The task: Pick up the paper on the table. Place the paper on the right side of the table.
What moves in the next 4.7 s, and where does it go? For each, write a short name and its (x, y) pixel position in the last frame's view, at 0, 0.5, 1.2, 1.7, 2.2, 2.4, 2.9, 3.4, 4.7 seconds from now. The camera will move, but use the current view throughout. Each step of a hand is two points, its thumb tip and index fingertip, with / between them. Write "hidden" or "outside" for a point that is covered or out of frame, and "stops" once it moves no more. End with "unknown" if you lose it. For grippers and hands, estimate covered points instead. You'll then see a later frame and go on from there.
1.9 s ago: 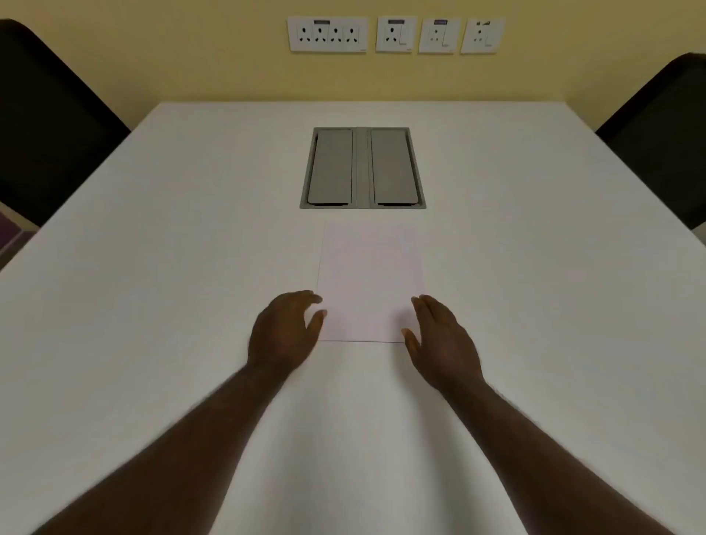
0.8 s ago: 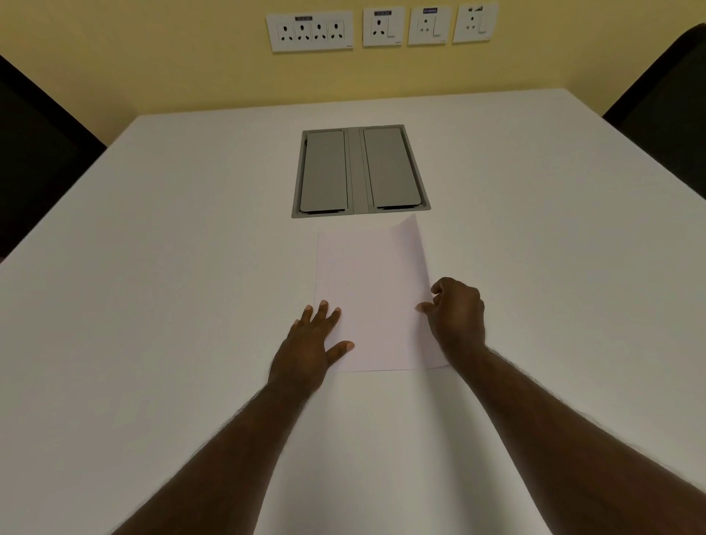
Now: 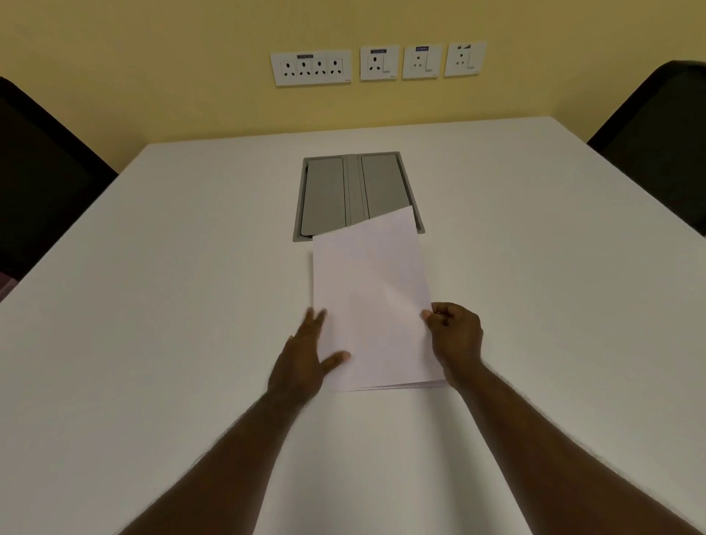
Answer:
white paper sheet: (373, 303) (376, 250) hidden hidden hidden outside outside outside outside
left hand: (341, 340)/(314, 304) (281, 277)/(288, 263) unknown
right hand: (425, 313)/(428, 309) (461, 281)/(462, 273) unknown

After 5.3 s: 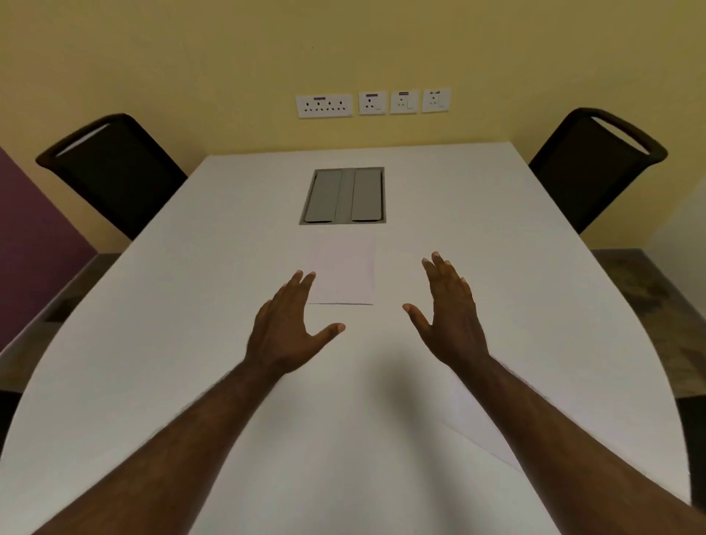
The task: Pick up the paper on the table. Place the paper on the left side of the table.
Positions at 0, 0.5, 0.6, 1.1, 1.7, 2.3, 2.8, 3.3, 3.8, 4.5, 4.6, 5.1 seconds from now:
white paper sheet: (341, 268) (341, 268) (341, 268) (341, 268) (341, 268) (340, 267) (341, 270) (342, 270) (342, 266) (319, 224) (311, 219) (258, 264)
left hand: (342, 322)/(310, 268) (293, 287)/(273, 249) (300, 285)/(281, 251) (320, 270)/(311, 251) (322, 278)/(315, 260) (322, 279)/(315, 260) (322, 279)/(315, 260) (322, 279)/(314, 260) (320, 272)/(308, 249) (262, 227)/(262, 222) (247, 224)/(247, 219) (144, 282)/(145, 272)
right hand: (409, 303)/(428, 260) (352, 284)/(372, 251) (350, 278)/(370, 247) (351, 273)/(369, 250) (361, 265)/(376, 255) (369, 263)/(367, 251) (368, 262)/(367, 257) (369, 262)/(368, 255) (366, 259)/(366, 255) (348, 229)/(347, 224) (341, 227)/(340, 222) (287, 297)/(293, 291)

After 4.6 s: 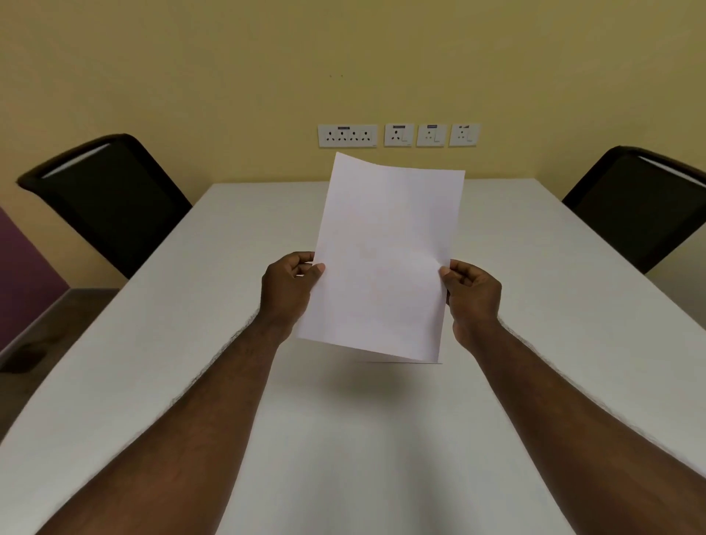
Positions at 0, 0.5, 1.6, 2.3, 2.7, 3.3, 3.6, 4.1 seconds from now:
white paper sheet: (383, 259) (349, 312) (223, 483) (217, 525) stops
left hand: (320, 267)/(318, 260) (227, 370)/(225, 352) (78, 498)/(92, 482) (101, 531)/(123, 475) outside/(126, 484) (121, 516)/(141, 452) (229, 418)/(215, 369) (361, 321)/(338, 297)
right hand: (441, 272)/(442, 265) (439, 386)/(439, 373) outside outside outside outside/(244, 489) (341, 405)/(392, 382) (429, 326)/(451, 294)

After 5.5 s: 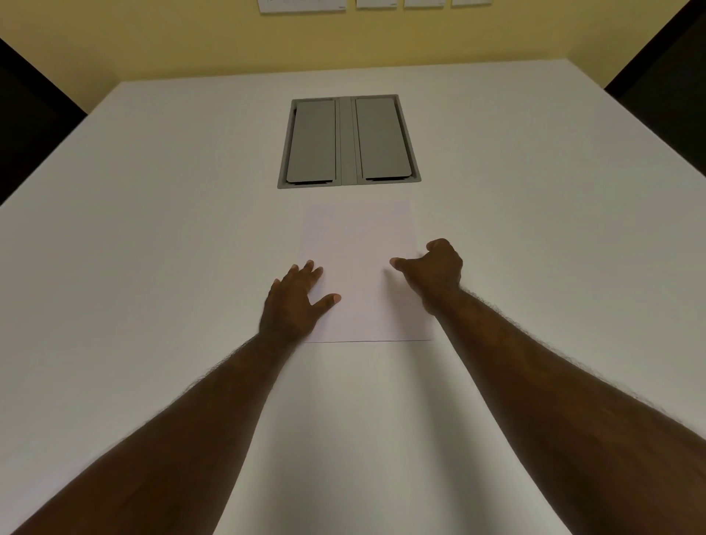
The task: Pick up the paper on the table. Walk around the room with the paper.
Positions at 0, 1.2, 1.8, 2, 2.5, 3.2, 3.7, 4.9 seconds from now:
white paper sheet: (362, 268) (360, 268) (365, 262) (361, 236) (234, 183) hidden hidden hidden
left hand: (335, 293)/(317, 263) (335, 293)/(317, 265) (338, 288)/(314, 253) (308, 243)/(278, 217) (49, 215)/outside unknown
right hand: (395, 259)/(429, 249) (425, 269)/(420, 251) (414, 256)/(415, 249) (417, 244)/(417, 236) (365, 196)/(365, 169) unknown

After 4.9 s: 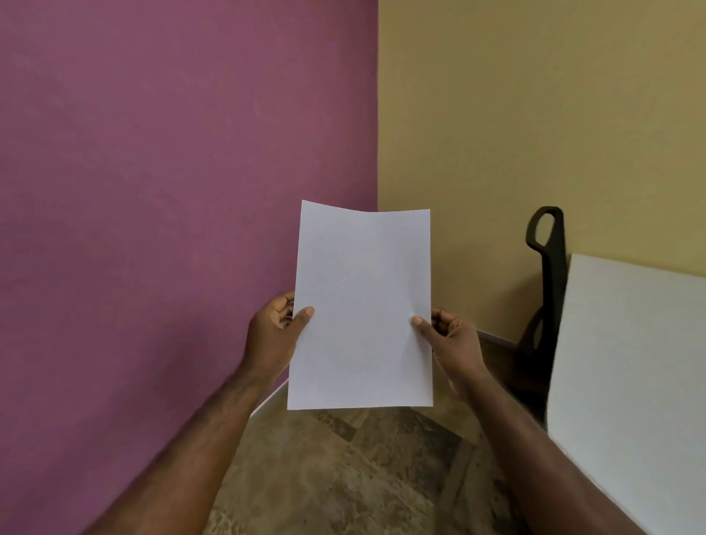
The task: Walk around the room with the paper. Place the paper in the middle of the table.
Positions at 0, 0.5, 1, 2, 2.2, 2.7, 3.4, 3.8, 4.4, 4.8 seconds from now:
white paper sheet: (362, 307) (401, 248) (456, 203) (580, 178) (617, 190) (657, 255) (636, 315) stops
left hand: (309, 309)/(309, 293) (368, 242)/(368, 232) (430, 199)/(431, 190) (559, 171)/(563, 166) (598, 181)/(604, 176) (649, 243)/(669, 239) (629, 301)/(652, 304) (621, 292)/(647, 303) (621, 294)/(649, 305) (641, 274)/(675, 279)
right hand: (415, 317)/(413, 310) (439, 256)/(440, 253) (486, 210)/(487, 209) (598, 192)/(601, 193) (631, 204)/(635, 204) (653, 266)/(678, 267) (631, 320)/(650, 328) (620, 313)/(649, 322) (622, 315)/(654, 324) (649, 291)/(685, 296)

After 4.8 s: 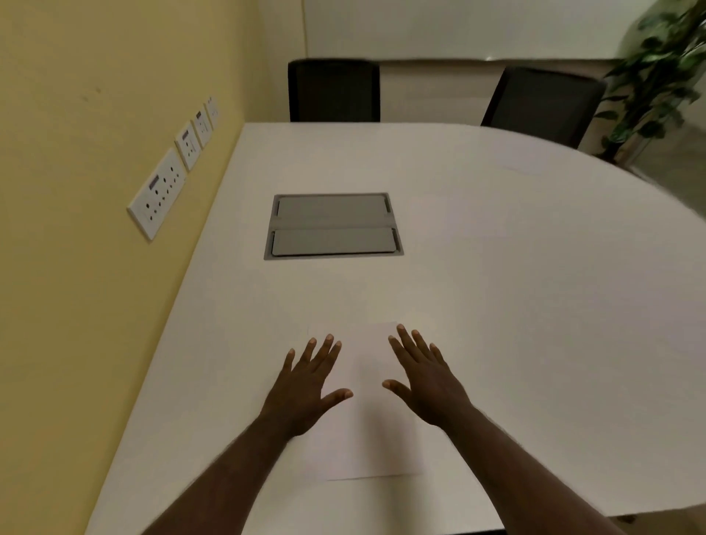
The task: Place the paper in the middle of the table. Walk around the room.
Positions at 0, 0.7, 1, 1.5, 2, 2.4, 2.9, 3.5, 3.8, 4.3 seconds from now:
left hand: (350, 389)/(337, 338) outside outside outside outside outside outside outside outside outside/(700, 121)
right hand: (384, 376)/(393, 330) outside outside outside outside outside outside outside outside (697, 124)/(676, 113)

